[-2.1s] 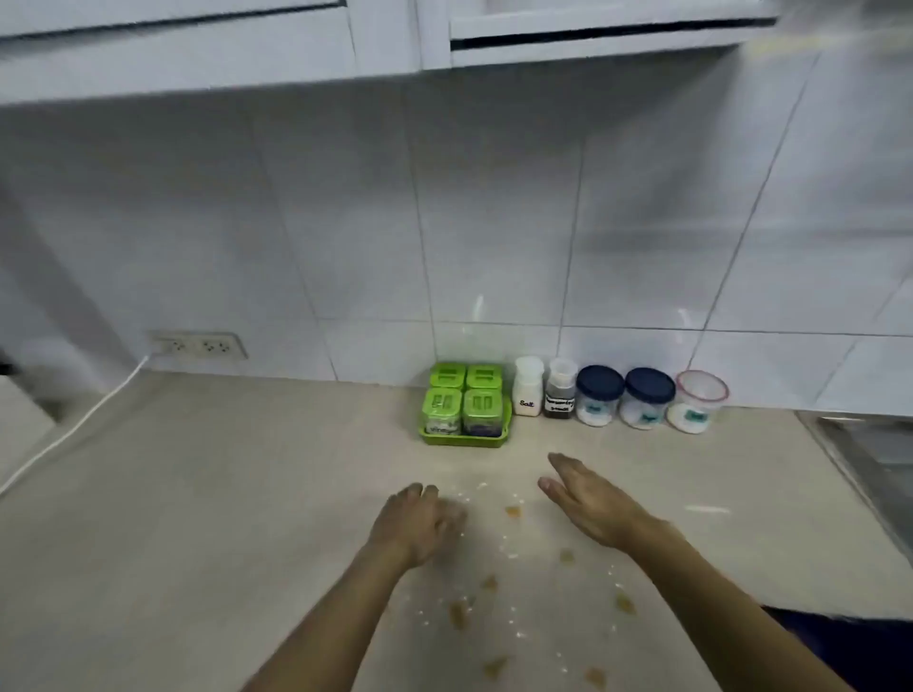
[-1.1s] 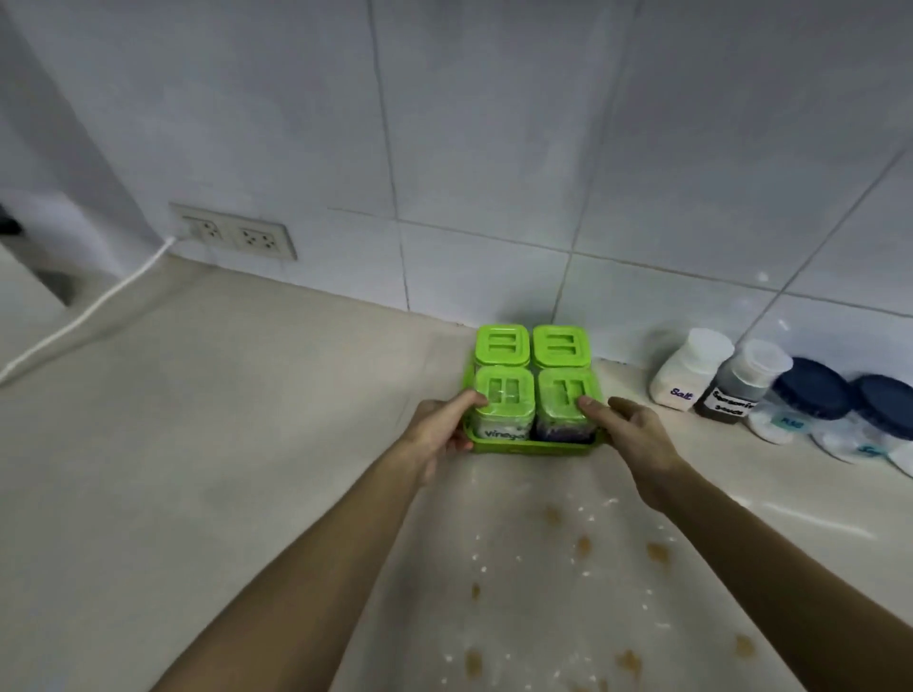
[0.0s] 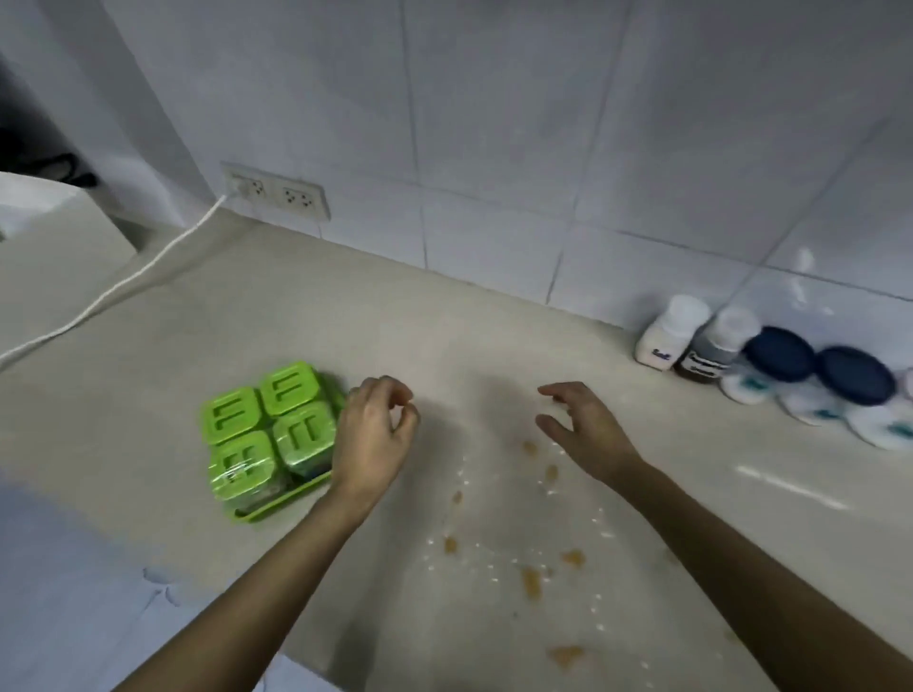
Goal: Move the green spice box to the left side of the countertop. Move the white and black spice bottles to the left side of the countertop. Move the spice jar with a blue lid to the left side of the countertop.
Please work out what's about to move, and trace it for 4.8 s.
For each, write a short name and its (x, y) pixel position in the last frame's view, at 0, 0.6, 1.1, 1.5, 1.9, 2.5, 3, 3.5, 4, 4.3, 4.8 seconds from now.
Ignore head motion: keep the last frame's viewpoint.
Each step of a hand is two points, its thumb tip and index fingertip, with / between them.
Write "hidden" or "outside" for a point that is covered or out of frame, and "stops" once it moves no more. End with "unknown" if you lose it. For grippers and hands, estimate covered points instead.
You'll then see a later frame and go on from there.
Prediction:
white salt bottle: (671, 334) (722, 317) (647, 331) (423, 341) (371, 354) (362, 344) stops
black pepper bottle: (716, 347) (716, 347) (685, 326) (493, 332) (410, 351) (410, 344) stops
spice jar with blue lid: (767, 365) (767, 365) (767, 365) (767, 365) (767, 365) (767, 365) (767, 365) (743, 373) (432, 401) (399, 391) (391, 386)
spice jar with blue lid: (842, 385) (842, 385) (842, 385) (842, 385) (842, 385) (842, 385) (863, 390) (817, 385) (515, 376) (453, 376) (449, 370)
left hand: (425, 409)/(423, 402) (724, 335)/(728, 298) (661, 316)/(658, 282) (433, 325)/(421, 299) (371, 340)/(355, 316) (465, 329)/(463, 304) (806, 395)/(793, 339) (781, 389)/(762, 333) (453, 420)/(429, 369) (413, 411)/(390, 368) (404, 409)/(387, 368)
right hand: (556, 420)/(557, 395) (776, 346)/(779, 301) (687, 322)/(692, 277) (491, 325)/(485, 286) (400, 346)/(391, 308) (551, 368)/(559, 324) (876, 407)/(908, 359) (831, 407)/(863, 351) (515, 406)/(520, 345) (441, 401)/(451, 349) (437, 394)/(449, 338)

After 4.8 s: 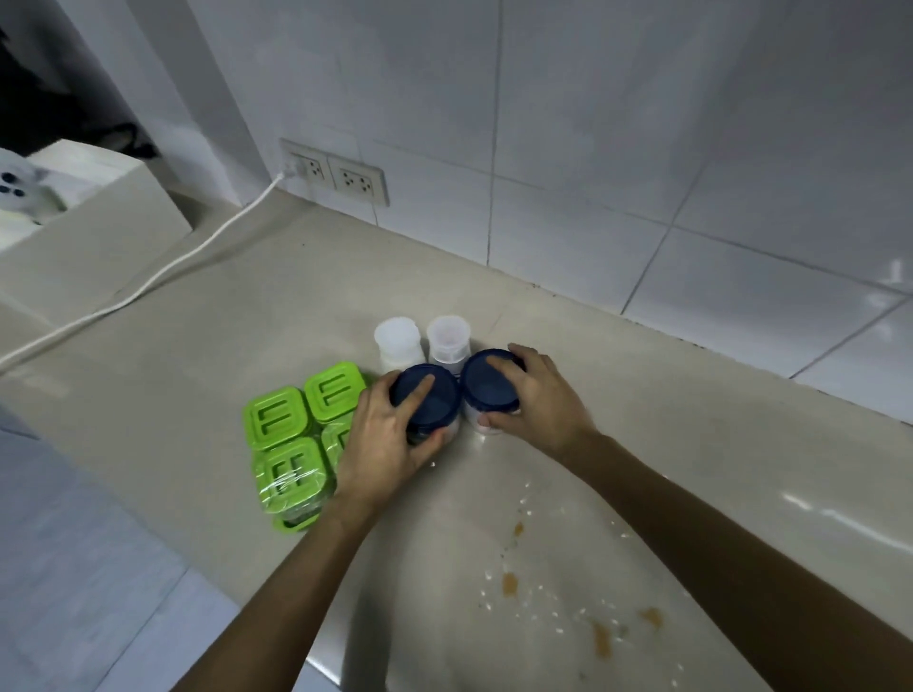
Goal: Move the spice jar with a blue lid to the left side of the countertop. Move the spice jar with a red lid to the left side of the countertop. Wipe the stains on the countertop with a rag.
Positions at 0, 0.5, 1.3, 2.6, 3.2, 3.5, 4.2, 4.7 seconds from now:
spice jar with red-rimmed lid: outside outside outside (423, 482) stops
left hand: (443, 432)/(426, 384) (646, 492)/(643, 477) outside/(883, 491) (416, 647)/(424, 634) outside outside outside (467, 643)/(467, 605)
right hand: (481, 418)/(497, 354) (794, 506)/(806, 472) outside (430, 563)/(465, 499) outside outside outside outside

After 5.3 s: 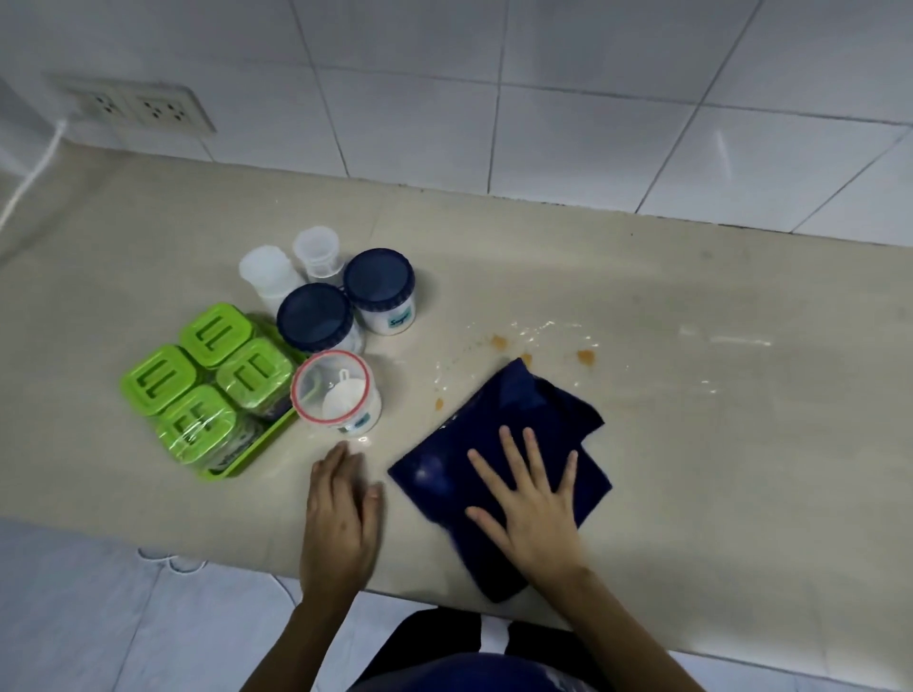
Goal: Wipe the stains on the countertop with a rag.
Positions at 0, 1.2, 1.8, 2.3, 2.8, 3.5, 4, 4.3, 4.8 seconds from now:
dark blue rag: (499, 471) (504, 406) (490, 407) (626, 401) (555, 343) (751, 390) (818, 418) (737, 384) (794, 385)
left hand: (373, 485)/(356, 457) (379, 486)/(344, 448) (389, 500)/(375, 451) (424, 485)/(411, 437) (422, 479)/(407, 436) (544, 464)/(529, 416) (557, 465)/(544, 415) stops
right hand: (472, 502)/(481, 449) (476, 442)/(485, 391) (466, 451)/(466, 406) (552, 403)/(598, 348) (511, 346)/(529, 306) (684, 368)/(713, 339) (752, 417)/(767, 379) (649, 378)/(663, 342) (725, 361)/(750, 334)

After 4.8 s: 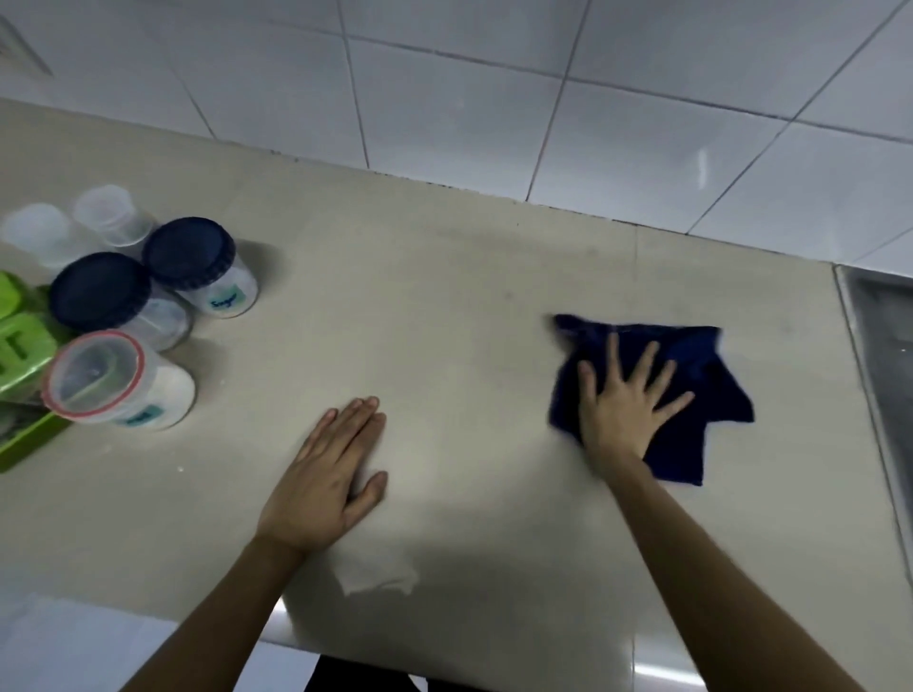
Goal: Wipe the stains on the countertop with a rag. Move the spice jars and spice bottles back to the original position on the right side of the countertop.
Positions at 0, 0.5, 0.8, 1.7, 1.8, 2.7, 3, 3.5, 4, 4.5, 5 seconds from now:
spice jar with red-rimmed lid: (117, 380) (117, 380) (117, 380) (117, 380) (117, 380) (117, 380) (117, 380) (311, 348) (639, 259) (675, 229) (695, 227)
dark blue rag: (645, 397) (623, 417) (552, 507) (593, 474) (655, 502) (677, 545) stops
left hand: (384, 471)/(380, 414) (383, 472)/(380, 415) (382, 471)/(380, 413) (384, 472)/(381, 417) (387, 470)/(378, 417) (232, 493)/(244, 465) (150, 486)/(148, 459) (248, 468)/(252, 434) (473, 394)/(464, 365) (480, 391)/(468, 360) (426, 402)/(423, 369)
right hand: (585, 366)/(619, 338) (556, 416)/(579, 373) (525, 565)/(516, 501) (575, 501)/(577, 450) (627, 517)/(637, 466) (365, 506)/(403, 444) (88, 452)/(123, 357) (269, 376)/(312, 318) (615, 255)/(668, 230) (657, 219)/(710, 198) (478, 335)/(504, 291)

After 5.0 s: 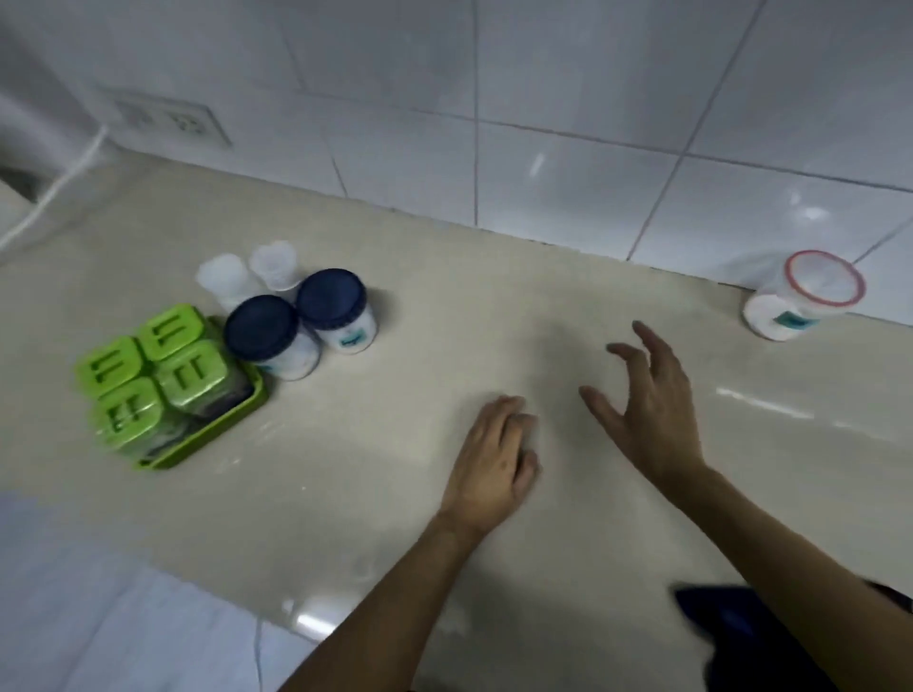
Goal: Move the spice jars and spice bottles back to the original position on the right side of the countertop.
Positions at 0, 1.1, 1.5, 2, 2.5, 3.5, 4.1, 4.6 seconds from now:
white salt bottle: (228, 281) (228, 281) (228, 281) (228, 281) (228, 281) (258, 299) (450, 273) (567, 245)
black pepper bottle: (278, 267) (278, 267) (278, 267) (278, 267) (278, 267) (304, 288) (569, 263) (610, 258)
spice jar with blue lid: (271, 337) (366, 354) (630, 302) (672, 265) (662, 268) stops
spice jar with blue lid: (337, 310) (438, 298) (706, 315) (728, 280) (733, 279) hidden (746, 277) (746, 277)
left hand: (527, 453)/(524, 420) (393, 377)/(357, 324) (657, 335)/(633, 273) (671, 287)/(664, 234) (590, 324)/(595, 273) (251, 293)/(250, 253) (454, 253)/(467, 221) (583, 220)/(599, 185)
right hand: (584, 394)/(613, 353) (434, 334)/(457, 273) (697, 337)/(731, 297) (733, 286)/(765, 255) (716, 292)/(744, 260) (275, 294)/(280, 253) (555, 259)/(565, 217) (621, 239)/(630, 198)

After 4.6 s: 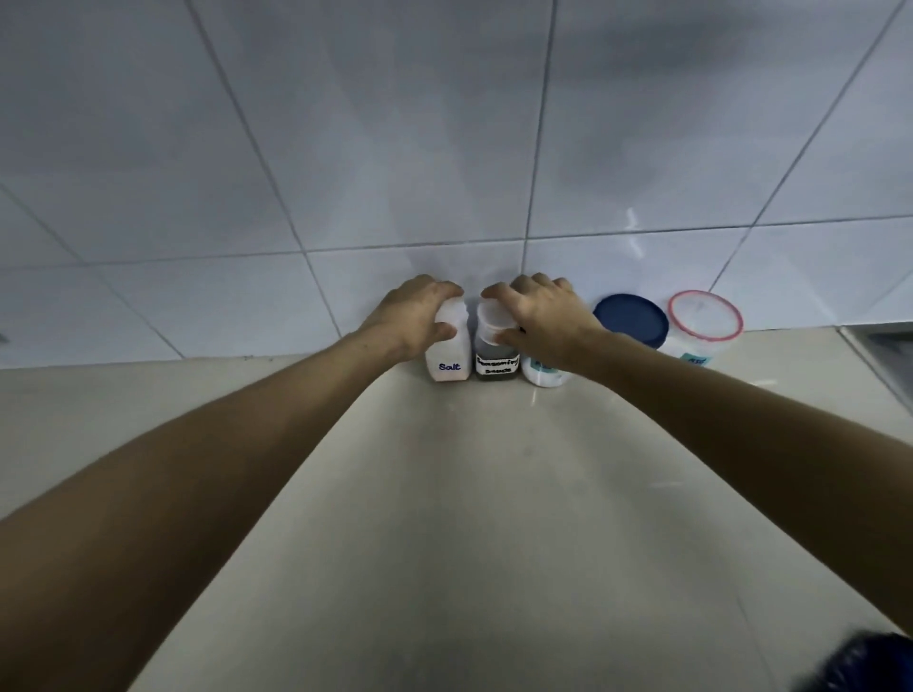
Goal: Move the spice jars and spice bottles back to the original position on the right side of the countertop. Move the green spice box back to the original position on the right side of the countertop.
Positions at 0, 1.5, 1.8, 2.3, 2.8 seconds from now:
green spice box set: hidden outside (46, 654) (301, 437) (371, 376)
white salt bottle: (449, 344) (469, 330) stops
black pepper bottle: (496, 342) hidden (523, 330) stops
left hand: (453, 323)/(457, 282) outside outside (206, 470)/(219, 464) (291, 381)/(280, 379)
right hand: (498, 332)/(492, 288) outside/(22, 650) outside/(51, 677) (328, 465)/(327, 469) (386, 390)/(422, 378)

